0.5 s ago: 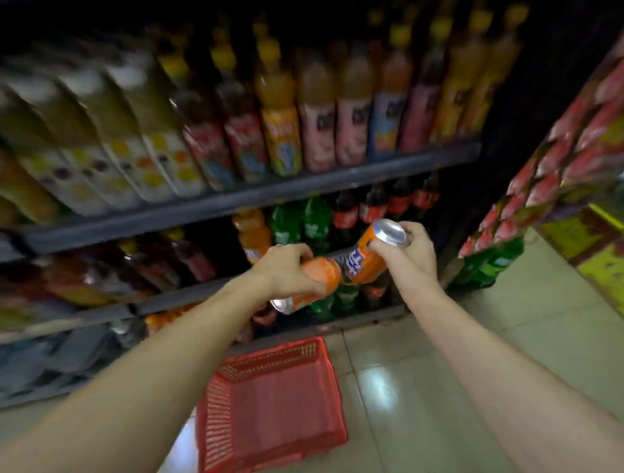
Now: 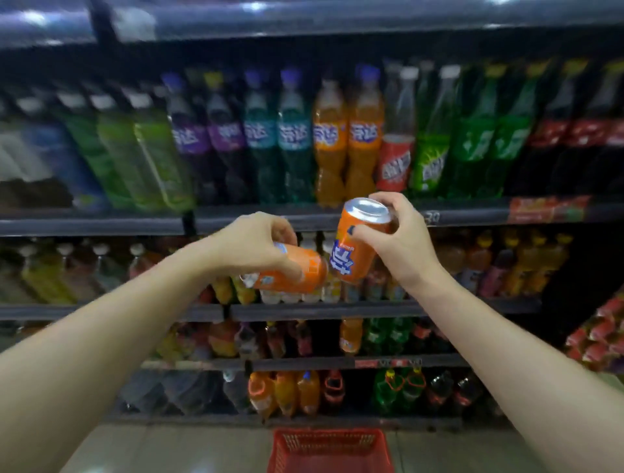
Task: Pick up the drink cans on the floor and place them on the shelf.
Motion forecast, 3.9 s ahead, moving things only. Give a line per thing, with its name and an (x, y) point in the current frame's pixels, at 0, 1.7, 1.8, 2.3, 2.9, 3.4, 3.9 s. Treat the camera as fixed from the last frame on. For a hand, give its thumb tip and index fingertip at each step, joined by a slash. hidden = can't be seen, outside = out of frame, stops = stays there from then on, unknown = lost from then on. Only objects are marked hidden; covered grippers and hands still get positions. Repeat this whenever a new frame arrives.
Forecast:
orange Fanta can: (286, 270) outside outside outside outside outside outside
orange Fanta can: (358, 240) outside outside outside outside outside outside
left hand: (304, 276)/(298, 249) outside outside outside outside outside outside
right hand: (354, 231)/(366, 204) outside outside outside outside outside outside

